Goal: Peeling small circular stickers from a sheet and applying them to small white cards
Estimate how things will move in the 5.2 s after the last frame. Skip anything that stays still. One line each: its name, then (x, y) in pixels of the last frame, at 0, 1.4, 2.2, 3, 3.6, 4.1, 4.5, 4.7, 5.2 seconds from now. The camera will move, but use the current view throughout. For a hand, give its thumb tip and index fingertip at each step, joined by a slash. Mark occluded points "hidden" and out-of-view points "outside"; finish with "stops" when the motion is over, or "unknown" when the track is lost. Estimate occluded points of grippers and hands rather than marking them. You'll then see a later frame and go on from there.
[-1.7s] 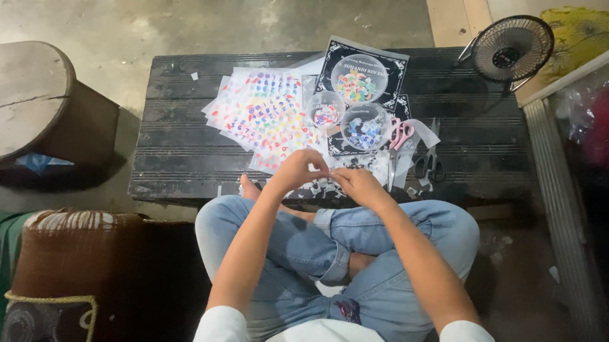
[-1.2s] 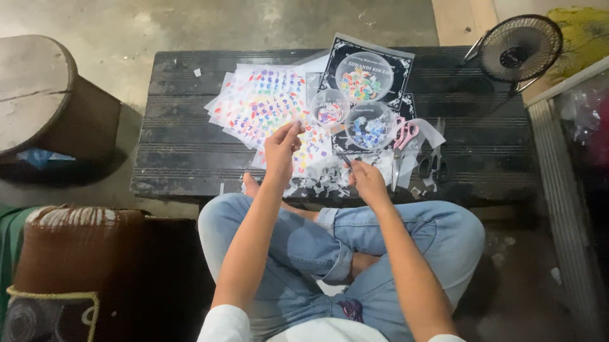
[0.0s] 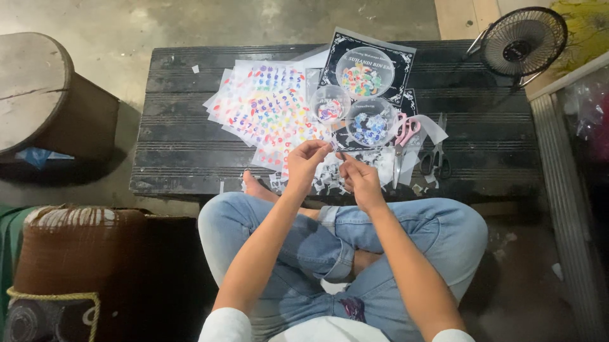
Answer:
small dark thread snips: (340, 155) (342, 155) (344, 154) (352, 152) (359, 159) (366, 156) (346, 159) stops
small purple and white sticker piece: (334, 144) (337, 147) (339, 148) (342, 151) (348, 161) (351, 158) (337, 146) (339, 148) (341, 151)
left hand: (330, 147)/(326, 143) (334, 149)/(331, 143) (338, 150)/(335, 145) (337, 152)/(336, 145) (344, 164)/(348, 156) (348, 161)/(348, 156) (333, 148)/(333, 148) (337, 149)/(335, 150) (337, 152)/(336, 152)
right hand: (347, 162)/(338, 152) (349, 162)/(341, 153) (349, 162)/(342, 153) (357, 158)/(347, 152) (349, 162)/(349, 164) (357, 157)/(356, 158) (353, 158)/(340, 164) (351, 154)/(344, 175) (350, 154)/(350, 177)

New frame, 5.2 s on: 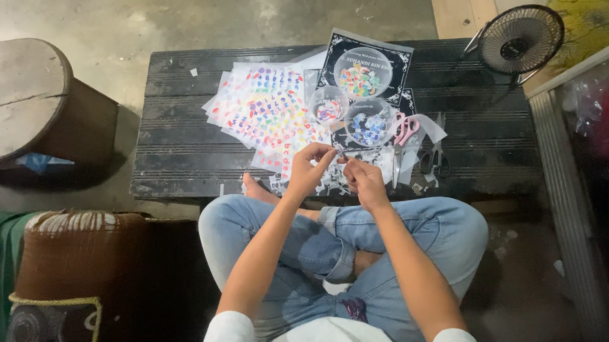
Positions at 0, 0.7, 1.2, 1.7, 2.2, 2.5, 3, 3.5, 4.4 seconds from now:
small dark thread snips: (344, 156) (344, 157) (343, 156) (344, 156) (346, 159) (344, 159) (344, 158) (350, 156) (361, 156)
small purple and white sticker piece: (340, 151) (340, 152) (339, 152) (340, 151) (336, 149) (337, 151) (340, 155) (341, 157) (349, 162)
left hand: (336, 152)/(335, 152) (338, 153)/(337, 153) (335, 154)/(335, 153) (337, 153)/(336, 153) (333, 150)/(332, 150) (335, 151)/(334, 151) (339, 157)/(338, 158) (338, 158)/(337, 159) (346, 166)/(346, 160)
right hand: (348, 154)/(349, 177) (350, 156)/(349, 177) (349, 155)/(347, 176) (352, 159)/(343, 168) (352, 161)/(343, 164) (350, 162)/(340, 165) (349, 159)/(342, 173) (355, 157)/(346, 166) (351, 161)/(352, 162)

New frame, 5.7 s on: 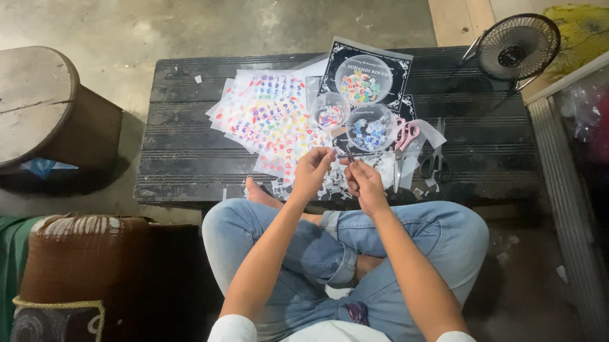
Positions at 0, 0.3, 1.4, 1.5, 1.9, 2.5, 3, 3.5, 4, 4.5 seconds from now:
small purple and white sticker piece: (336, 151) (337, 153) (340, 157) (340, 157) (341, 157) (341, 157) (343, 158) (348, 162) stops
left hand: (331, 155)/(334, 155) (333, 155)/(335, 156) (339, 156)/(340, 159) (340, 156)/(341, 160) (339, 156)/(341, 159) (340, 157)/(341, 160) (337, 158)/(340, 160) (345, 165)/(345, 167) (344, 164)/(346, 164) (343, 162)/(344, 161)
right hand: (352, 163)/(343, 161) (351, 164)/(340, 163) (349, 164)/(346, 180) (349, 164)/(346, 181) (348, 161)/(347, 181) (348, 162)/(346, 179) (352, 164)/(343, 168) stops

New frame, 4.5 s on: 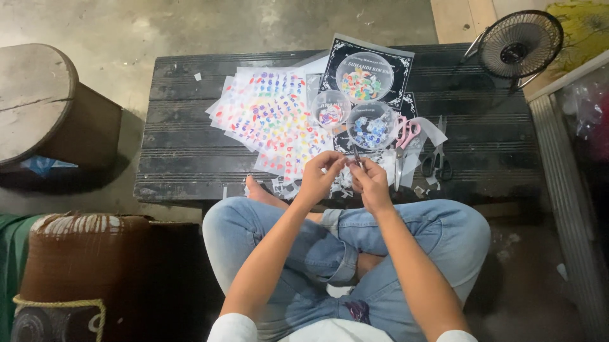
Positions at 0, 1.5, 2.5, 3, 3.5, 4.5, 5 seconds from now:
right hand: (351, 164)/(348, 164) (354, 163)/(346, 173) (350, 166)/(348, 165) (356, 163)/(355, 166) (355, 162)/(351, 165) (357, 159)/(345, 168) (362, 158)/(348, 166)

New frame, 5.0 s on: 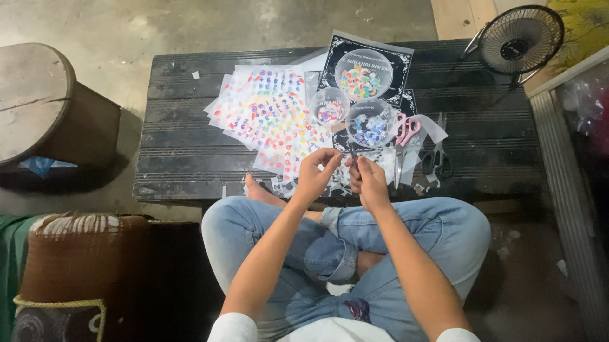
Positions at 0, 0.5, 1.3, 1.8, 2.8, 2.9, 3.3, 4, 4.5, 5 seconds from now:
left hand: (341, 156)/(340, 158) (348, 164)/(348, 164) (346, 160)/(346, 162) (344, 159)/(345, 159) (343, 157)/(345, 160) (343, 158)/(344, 161) (343, 157)/(343, 160) (343, 158)/(344, 160) (349, 162)/(349, 160) (351, 165)/(351, 161)

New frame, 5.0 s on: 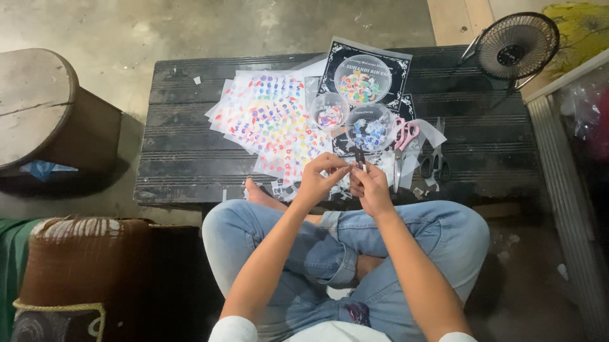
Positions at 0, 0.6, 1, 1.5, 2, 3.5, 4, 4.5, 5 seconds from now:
small dark thread snips: (361, 160) (363, 160) (355, 164) (348, 165) (347, 164) (348, 164) (347, 163) (347, 160) (361, 162)
left hand: (350, 169)/(351, 165) (349, 171)/(349, 170) (342, 164)/(342, 163) (345, 163)/(343, 165) (346, 163)/(344, 166) (345, 163)/(343, 166) (343, 163)/(341, 165) (340, 160)/(340, 162) (346, 166)/(346, 166)
right hand: (352, 168)/(353, 170) (354, 166)/(354, 170) (361, 159)/(347, 165) (353, 163)/(353, 184) (354, 161)/(355, 184) (356, 164)/(351, 177) (355, 165)/(347, 176) (357, 164)/(347, 171) (352, 166)/(350, 170)

